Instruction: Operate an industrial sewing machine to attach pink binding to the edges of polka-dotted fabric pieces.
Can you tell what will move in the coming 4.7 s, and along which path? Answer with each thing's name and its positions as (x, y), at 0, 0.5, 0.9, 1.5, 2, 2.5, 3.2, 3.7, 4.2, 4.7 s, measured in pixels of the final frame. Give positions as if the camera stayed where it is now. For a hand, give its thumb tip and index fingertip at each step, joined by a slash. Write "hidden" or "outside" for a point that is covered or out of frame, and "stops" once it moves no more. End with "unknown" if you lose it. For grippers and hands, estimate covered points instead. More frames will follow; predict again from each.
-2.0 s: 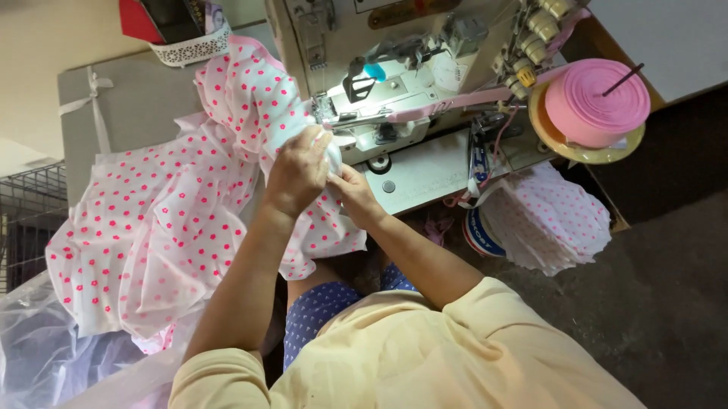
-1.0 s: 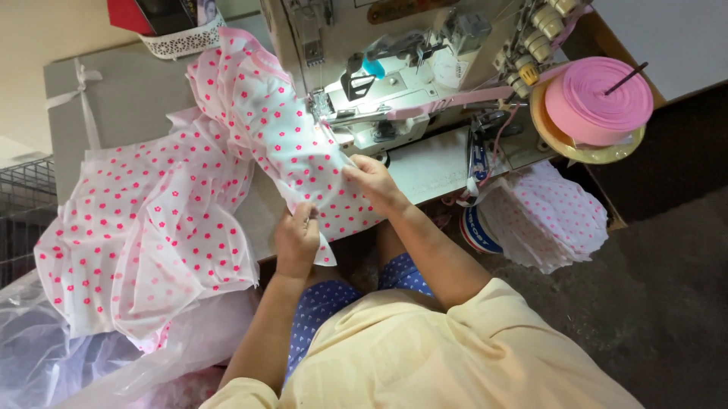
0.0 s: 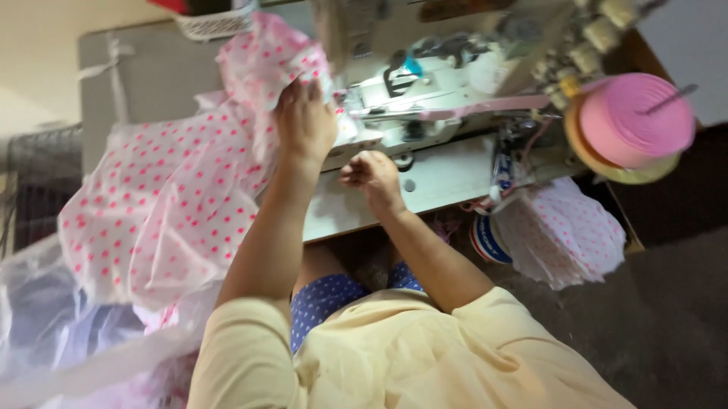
white fabric piece with pink dots: (165, 210) (173, 205) (175, 207) (147, 231) (206, 238) (302, 215) (324, 201) (315, 190) (326, 185) (338, 162)
left hand: (330, 103)/(316, 85) (159, 180)/(155, 172) (170, 198)/(172, 177) (216, 210)/(198, 186) (131, 225)/(134, 209) (221, 149)/(200, 123) (329, 152)/(340, 138) (355, 158)/(354, 134) (337, 118)/(335, 99) (327, 198)/(325, 193)
right hand: (360, 155)/(355, 162) (369, 180)/(367, 185) (245, 200)/(248, 198) (208, 179)/(197, 153) (332, 165)/(299, 133) (367, 140)/(350, 116) (340, 160)/(337, 153) (348, 177)/(352, 156) (348, 182)/(344, 187) (360, 156)/(362, 166)

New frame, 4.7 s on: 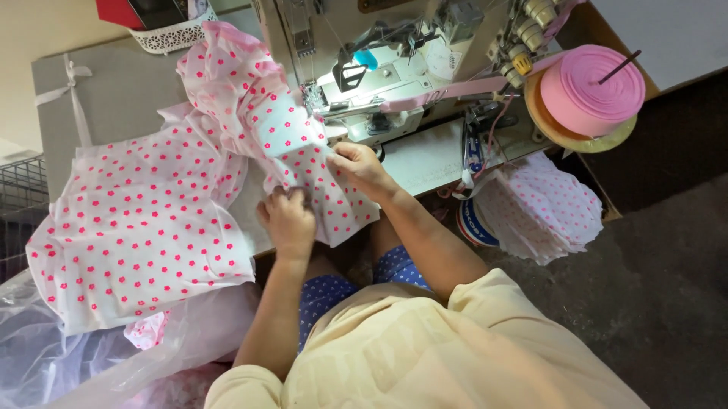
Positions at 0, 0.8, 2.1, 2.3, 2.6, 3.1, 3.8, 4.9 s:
white fabric piece with pink dots: (305, 165) (267, 118) (253, 101) (253, 101) (253, 101) (253, 101) hidden hidden
white fabric piece with pink dots: (136, 227) (136, 227) (140, 208) (185, 223) (263, 198) (277, 190) (301, 183) (271, 123)
left hand: (303, 202)/(301, 198) (306, 142)/(306, 120) (131, 162)/(110, 160) (222, 155)/(214, 144) (307, 149)/(320, 136) (325, 147)/(320, 125) (314, 170)/(319, 159) (307, 132)/(286, 102)
right hand: (329, 157)/(332, 167) (325, 155)/(326, 162) (188, 227)/(189, 210) (258, 242)/(259, 243) (318, 174)/(324, 175) (323, 163)/(314, 166) (330, 169)/(333, 182) (316, 156)/(312, 161)

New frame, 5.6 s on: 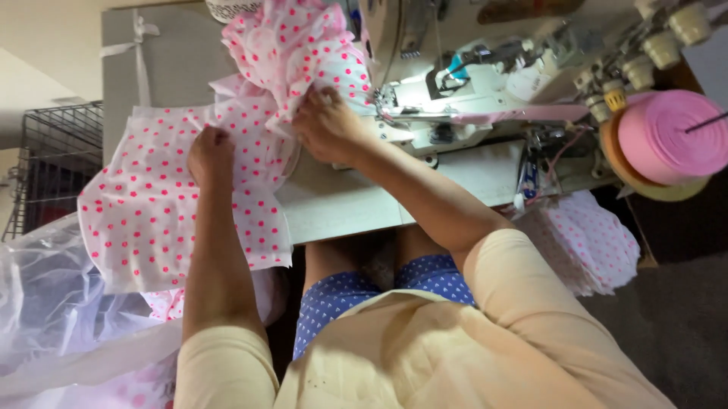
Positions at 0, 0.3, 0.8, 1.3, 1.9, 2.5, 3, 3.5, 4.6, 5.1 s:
white fabric piece with pink dots: (318, 80) (324, 64) (322, 62) (322, 62) (322, 62) (322, 62) (322, 62) (322, 62) hidden hidden
white fabric piece with pink dots: (176, 199) (176, 199) (174, 196) (178, 197) (194, 176) (282, 182) (312, 187) (330, 187) (372, 176) (371, 137)
left hand: (223, 143)/(227, 139) (258, 147)/(263, 142) (254, 142)/(263, 132) (253, 133)/(256, 125) (224, 130)/(218, 118) (339, 140)/(340, 118) (390, 151)/(389, 125) (386, 147)/(393, 133) (348, 232)/(358, 217) (338, 146)/(340, 141)
right hand: (299, 135)/(300, 127) (303, 105)/(294, 98) (285, 148)/(272, 118) (281, 144)/(275, 128) (271, 110)/(276, 112) (376, 175)/(342, 191) (378, 181)/(369, 183) (375, 163)/(374, 162) (385, 180)/(386, 179) (392, 165)/(392, 155)

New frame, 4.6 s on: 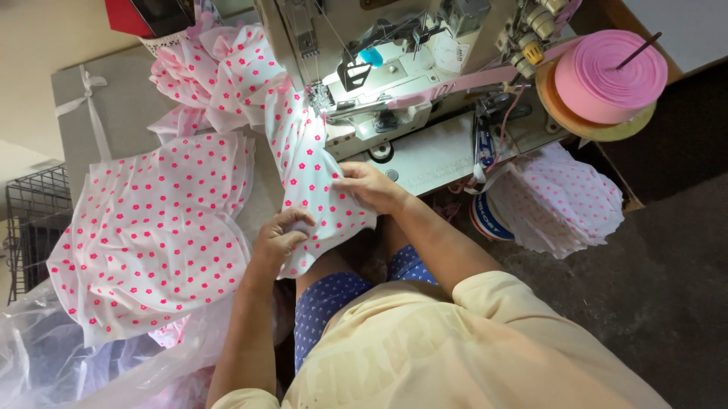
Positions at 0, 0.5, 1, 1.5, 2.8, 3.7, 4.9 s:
white fabric piece with pink dots: (313, 182) (302, 145) (272, 112) (245, 87) (252, 89) (252, 89) hidden
white fabric piece with pink dots: (154, 239) (154, 239) (154, 239) (154, 239) (250, 216) (280, 195) (322, 174)
left hand: (305, 240)/(313, 224) (276, 159)/(276, 154) (314, 147)/(311, 124) (293, 107)/(272, 87) (306, 162)/(307, 153) (321, 141)/(325, 137) (289, 210)/(301, 207)
right hand: (326, 183)/(327, 182) (332, 168)/(331, 158) (322, 165)/(323, 165) (334, 161)/(332, 173) (327, 177)/(308, 180) (323, 171)/(324, 172) (364, 167)/(363, 169)

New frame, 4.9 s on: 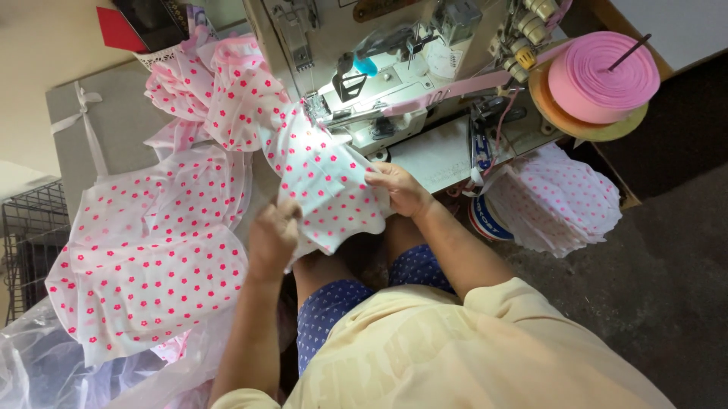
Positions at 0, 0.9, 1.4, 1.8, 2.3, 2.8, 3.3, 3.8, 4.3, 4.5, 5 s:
white fabric piece with pink dots: (318, 182) (244, 98) (240, 99) (240, 99) (240, 99) (240, 99) (240, 99) (240, 99) hidden hidden hidden
white fabric piece with pink dots: (148, 250) (148, 250) (140, 258) (133, 258) (139, 230) (286, 215) (279, 211) (290, 209) (300, 185) (311, 169) (285, 132)
left hand: (287, 219)/(299, 215) (299, 119)/(281, 95) (221, 178)/(220, 172) (198, 177)/(201, 172) (160, 186)/(163, 178) (314, 169)/(321, 146) (329, 166)/(320, 135) (318, 155)/(327, 144) (315, 187)/(321, 177) (304, 213)/(311, 202) (281, 143)/(266, 108)
right hand: (361, 174)/(360, 175) (336, 159)/(331, 166) (305, 193)/(303, 199) (231, 182)/(226, 176) (219, 196)/(217, 175) (325, 171)/(324, 175) (329, 199)/(319, 199) (326, 208)/(323, 209) (339, 178)/(341, 184) (348, 157)/(352, 162) (314, 166)/(314, 162)

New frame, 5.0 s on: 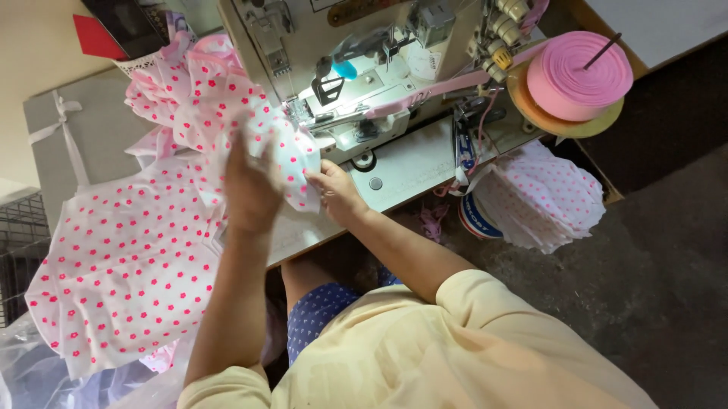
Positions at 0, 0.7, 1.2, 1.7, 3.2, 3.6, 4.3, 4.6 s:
white fabric piece with pink dots: (271, 142) (212, 104) (215, 111) (215, 111) (215, 111) (215, 111) hidden hidden
white fabric piece with pink dots: (131, 261) (131, 261) (126, 267) (137, 222) (253, 212) (271, 204) (297, 182) (283, 156)
left hand: (268, 152)/(251, 117) (253, 126)/(254, 104) (217, 177)/(217, 175) (138, 224)/(111, 207) (310, 162)/(306, 139) (307, 160)/(311, 150) (297, 222)/(301, 214) (250, 171)/(258, 173)
right hand: (302, 174)/(302, 169) (322, 172)/(323, 180) (219, 173)/(211, 164) (236, 239)/(207, 249) (311, 189)/(305, 189) (310, 177)/(310, 181) (330, 177)/(335, 185) (331, 163)/(329, 169)

